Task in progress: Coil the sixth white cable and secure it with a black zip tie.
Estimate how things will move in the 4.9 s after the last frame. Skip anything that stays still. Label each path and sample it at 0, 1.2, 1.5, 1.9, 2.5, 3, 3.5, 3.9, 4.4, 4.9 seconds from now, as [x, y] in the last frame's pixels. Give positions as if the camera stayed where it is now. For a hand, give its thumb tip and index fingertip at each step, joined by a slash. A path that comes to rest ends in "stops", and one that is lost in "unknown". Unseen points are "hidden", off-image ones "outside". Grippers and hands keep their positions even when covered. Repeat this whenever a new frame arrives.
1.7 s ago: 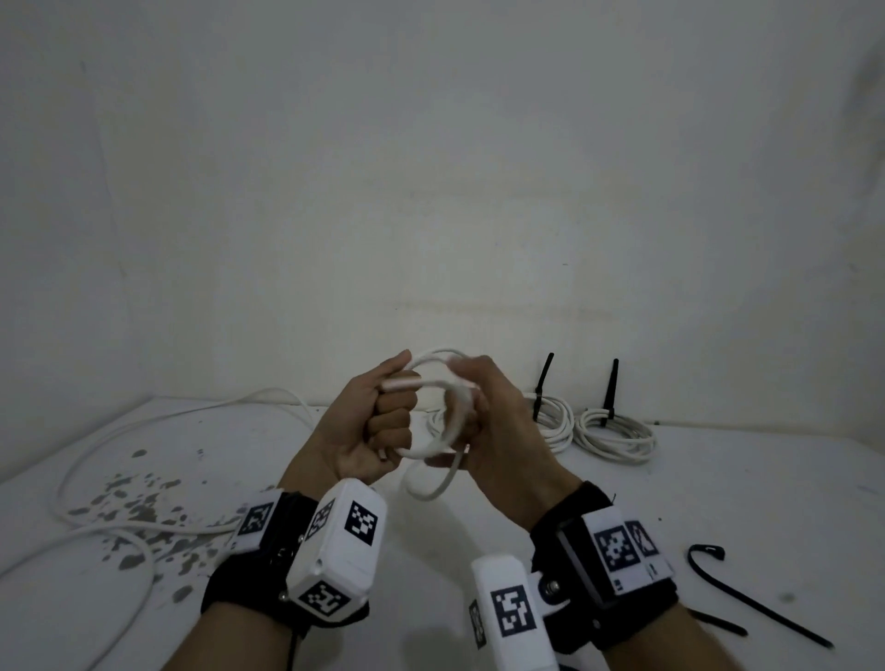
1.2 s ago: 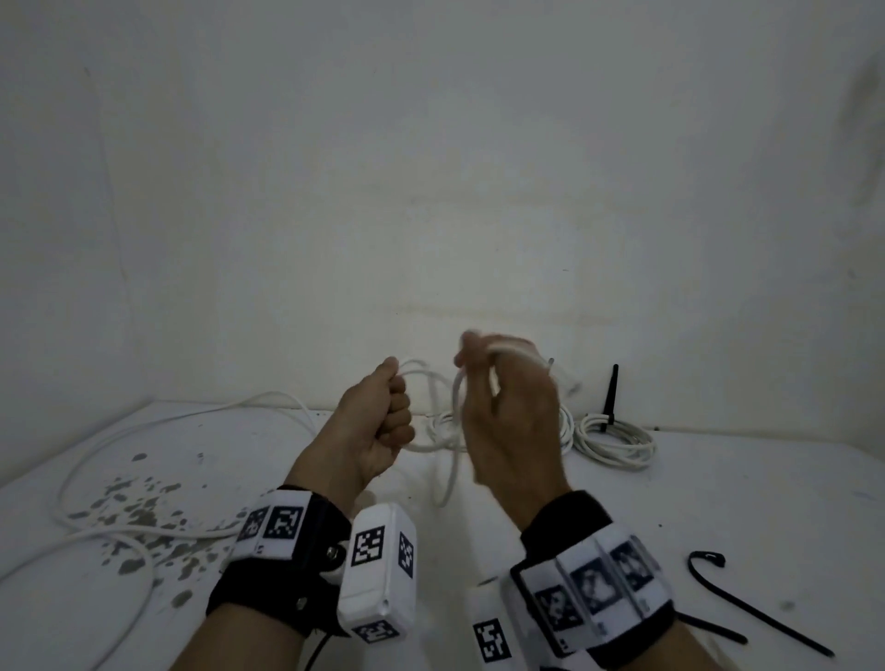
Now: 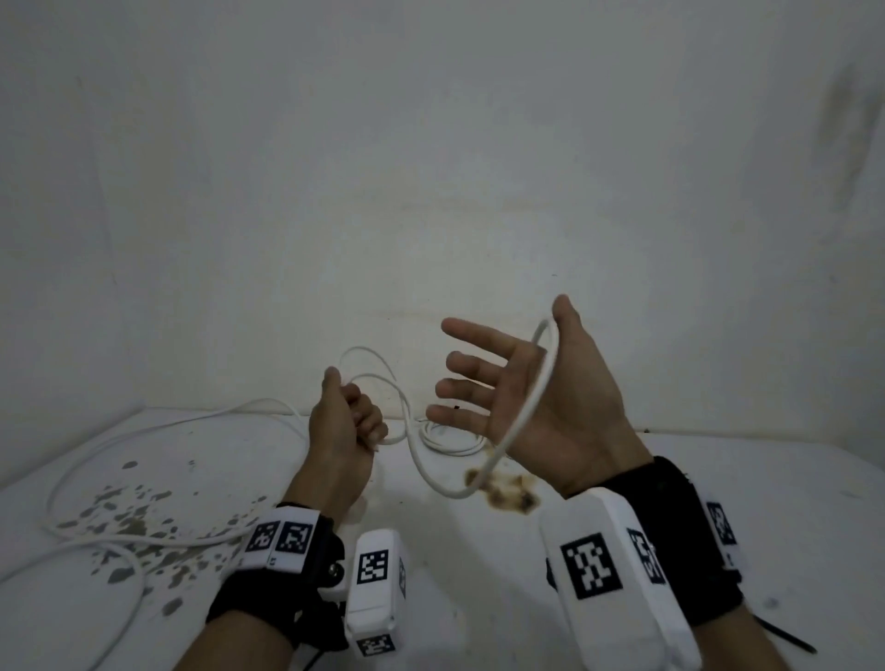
short white cable: [415, 436] [365, 388] [388, 454] [487, 466] [455, 463] [439, 463] [445, 442] [444, 455] [447, 438] [446, 443]
left hand: [336, 367]/[348, 400] [307, 362]/[309, 371] [354, 361]/[365, 377] [503, 423]/[522, 456] [453, 393]/[446, 410] [452, 391]/[446, 417] [442, 371]/[439, 410] [446, 357]/[445, 422] [448, 365]/[439, 408] [456, 383]/[418, 409]
right hand: [559, 293]/[448, 325] [422, 426]/[432, 427] [442, 320]/[429, 375] [597, 344]/[599, 355] [520, 347]/[514, 394] [447, 406]/[435, 381] [560, 341]/[555, 371] [465, 379]/[473, 336] [480, 364]/[474, 387] [486, 362]/[480, 386]

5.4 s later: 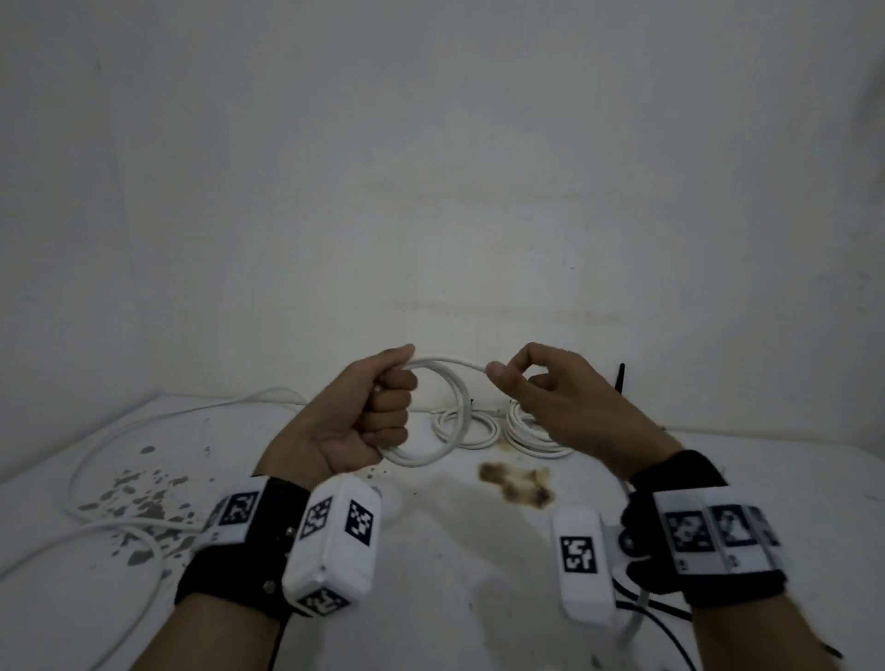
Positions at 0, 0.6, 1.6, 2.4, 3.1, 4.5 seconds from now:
short white cable: [431, 410] [408, 388] [438, 380] [359, 361] [376, 383] [418, 377]
left hand: [414, 347]/[378, 378] [368, 338]/[342, 375] [399, 335]/[374, 369] [309, 343]/[290, 374] [329, 339]/[323, 368] [397, 335]/[407, 365]
right hand: [489, 366]/[510, 390] [549, 358]/[547, 392] [453, 388]/[468, 391] [451, 387]/[461, 416] [439, 405]/[431, 421] [394, 418]/[405, 441]

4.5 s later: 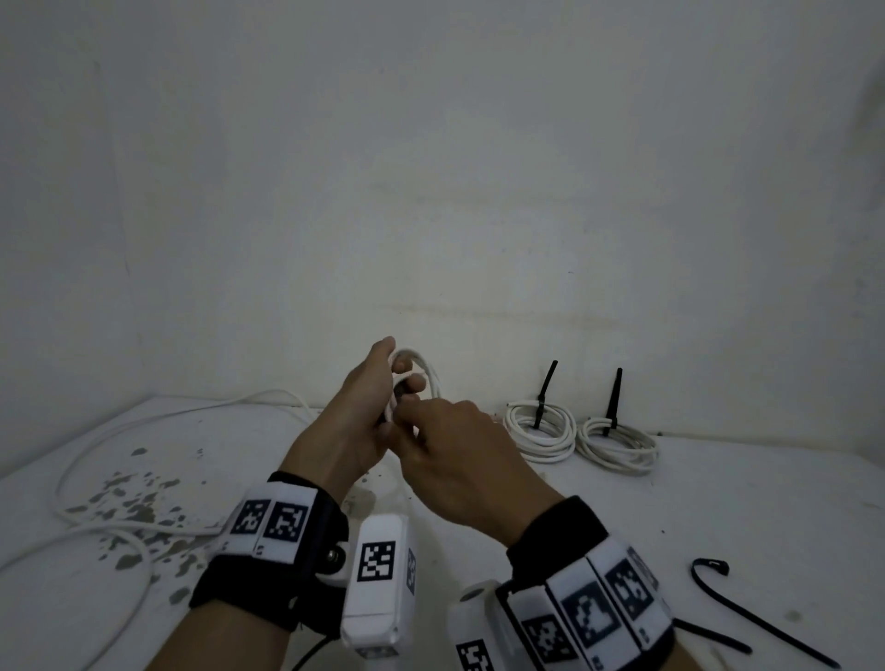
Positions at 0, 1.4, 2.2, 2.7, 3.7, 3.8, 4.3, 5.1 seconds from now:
short white cable: [413, 380] [426, 437] [436, 434] [446, 441] [439, 436] [430, 434] [445, 424] [442, 429]
left hand: [393, 338]/[402, 368] [414, 323]/[431, 406] [432, 307]/[426, 386] [449, 325]/[438, 393] [447, 336]/[445, 412] [429, 333]/[434, 409] [459, 342]/[418, 381] [472, 379]/[460, 398]
right hand: [388, 422]/[399, 445] [421, 395]/[408, 373] [448, 375]/[448, 372] [468, 366]/[450, 373] [513, 353]/[512, 345] [495, 378]/[491, 364] [484, 396]/[475, 377] [483, 418]/[472, 424]

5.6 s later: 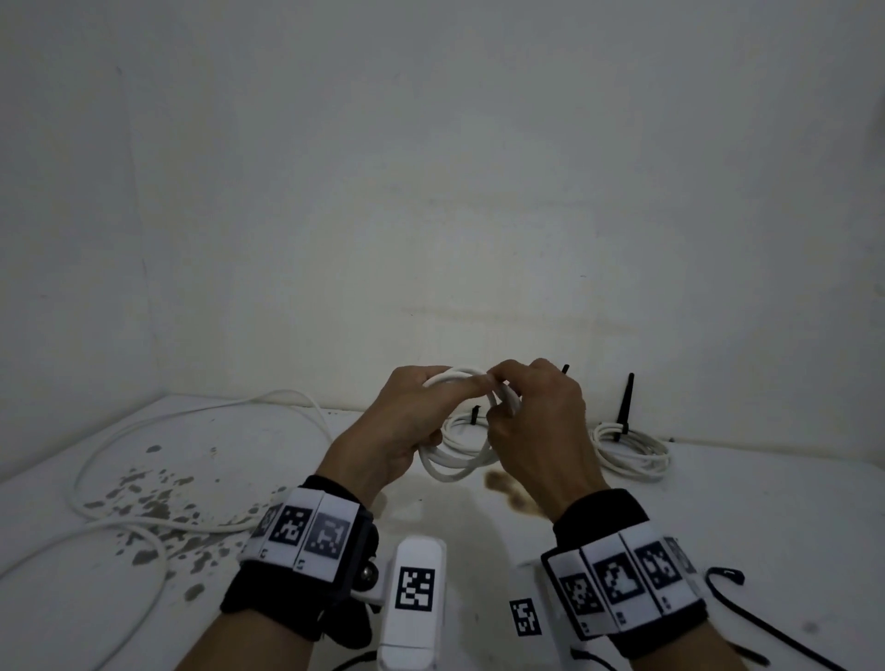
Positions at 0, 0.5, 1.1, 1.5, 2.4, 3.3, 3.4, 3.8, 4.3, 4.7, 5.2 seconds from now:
short white cable: [462, 425] [469, 429] [494, 398] [491, 402] [488, 437] [543, 488] [557, 494] [599, 495] [558, 483] [529, 467] [480, 440]
black zip tie: [744, 652] [744, 652] [744, 652] [744, 652] [744, 652] [744, 652] [744, 652] [773, 654] [777, 576] [650, 487] [561, 417]
left hand: [490, 376]/[487, 388] [481, 356]/[473, 385] [462, 335]/[455, 390] [454, 335]/[467, 379] [472, 366]/[497, 414] [528, 411]/[539, 456] [546, 416]/[559, 465] [582, 424]/[593, 465] [539, 417]/[552, 454] [516, 419]/[511, 437] [460, 397]/[446, 412]
right hand: [503, 407]/[482, 383] [470, 383]/[458, 403] [526, 337]/[538, 387] [519, 361]/[523, 392] [517, 393]/[505, 413] [660, 463]/[654, 495] [692, 508]/[704, 544] [627, 587]/[649, 587] [629, 500]/[639, 517] [567, 447]/[582, 455] [516, 405]/[528, 406]

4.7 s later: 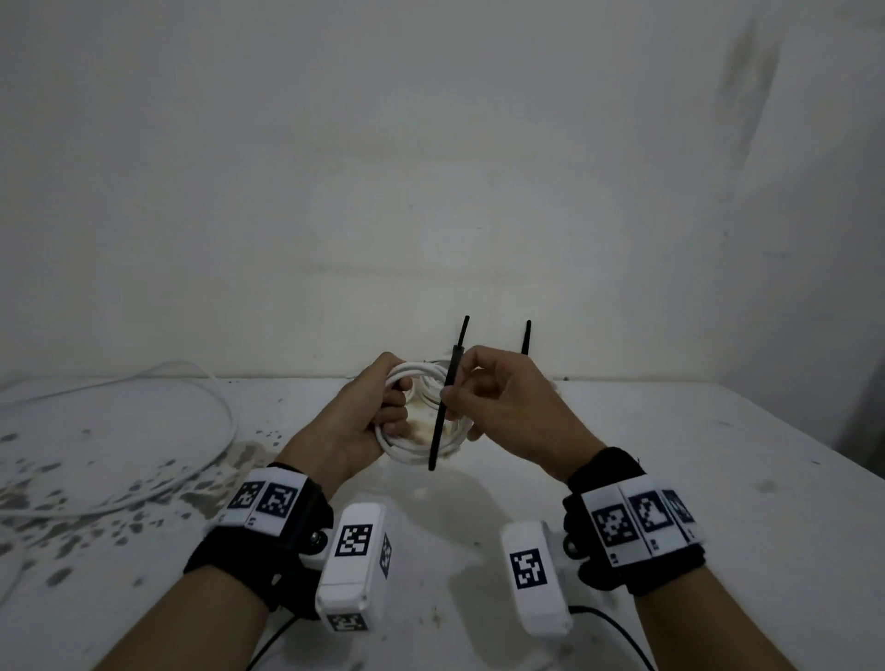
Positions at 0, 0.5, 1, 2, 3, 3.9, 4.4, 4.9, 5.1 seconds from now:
short white cable: [419, 412] [373, 391] [391, 406] [390, 401] [380, 408] [392, 411] [372, 400] [363, 403] [373, 390]
black zip tie: [444, 405] [393, 356] [393, 353] [374, 345] [407, 350] [410, 360] [410, 338] [364, 348] [396, 325]
left hand: [407, 369]/[399, 386] [352, 352]/[336, 367] [384, 360]/[374, 377] [378, 344]/[381, 348] [395, 348]/[406, 339] [410, 342]/[423, 339] [352, 325]/[350, 383] [336, 331]/[337, 381] [340, 319]/[334, 369]
right hand: [445, 389]/[458, 395] [394, 353]/[404, 353] [400, 366]/[403, 372] [382, 357]/[389, 365] [424, 336]/[410, 312] [425, 324]/[430, 341] [446, 304]/[446, 325] [374, 307]/[378, 333] [422, 265]/[414, 305]

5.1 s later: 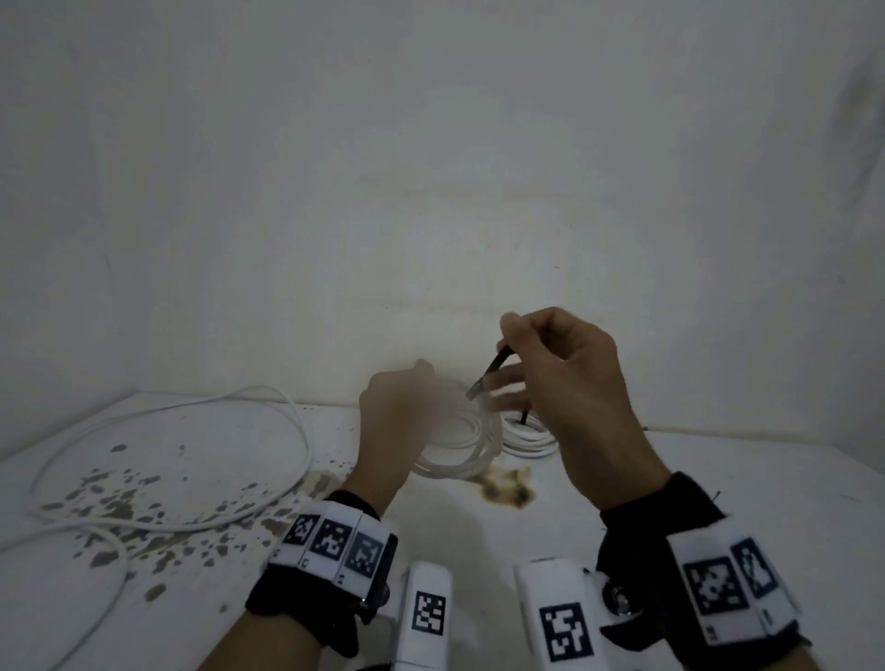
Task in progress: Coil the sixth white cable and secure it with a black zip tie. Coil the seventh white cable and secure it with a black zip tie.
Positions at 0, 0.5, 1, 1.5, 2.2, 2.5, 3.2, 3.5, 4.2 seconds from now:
short white cable: [454, 430] [461, 416] [467, 424] [475, 423] [444, 434] [444, 439] [451, 422] stops
black zip tie: [492, 368] [494, 392] [502, 418] [505, 382] [446, 398] [446, 412] [460, 398] stops
left hand: [424, 356]/[416, 406] [482, 361]/[476, 384] [485, 363]/[492, 390] [458, 344]/[491, 406] [411, 384]/[435, 411] [413, 431]/[425, 434] [422, 417]/[424, 426] [425, 416]/[425, 413] [375, 403]/[371, 410]
right hand: [521, 308]/[508, 348] [503, 372]/[487, 408] [495, 403]/[481, 396] [507, 398]/[503, 398] [469, 441]/[469, 453] [466, 446]/[476, 452] [477, 425]/[468, 439] [478, 429]/[468, 444] [451, 444]/[460, 474]

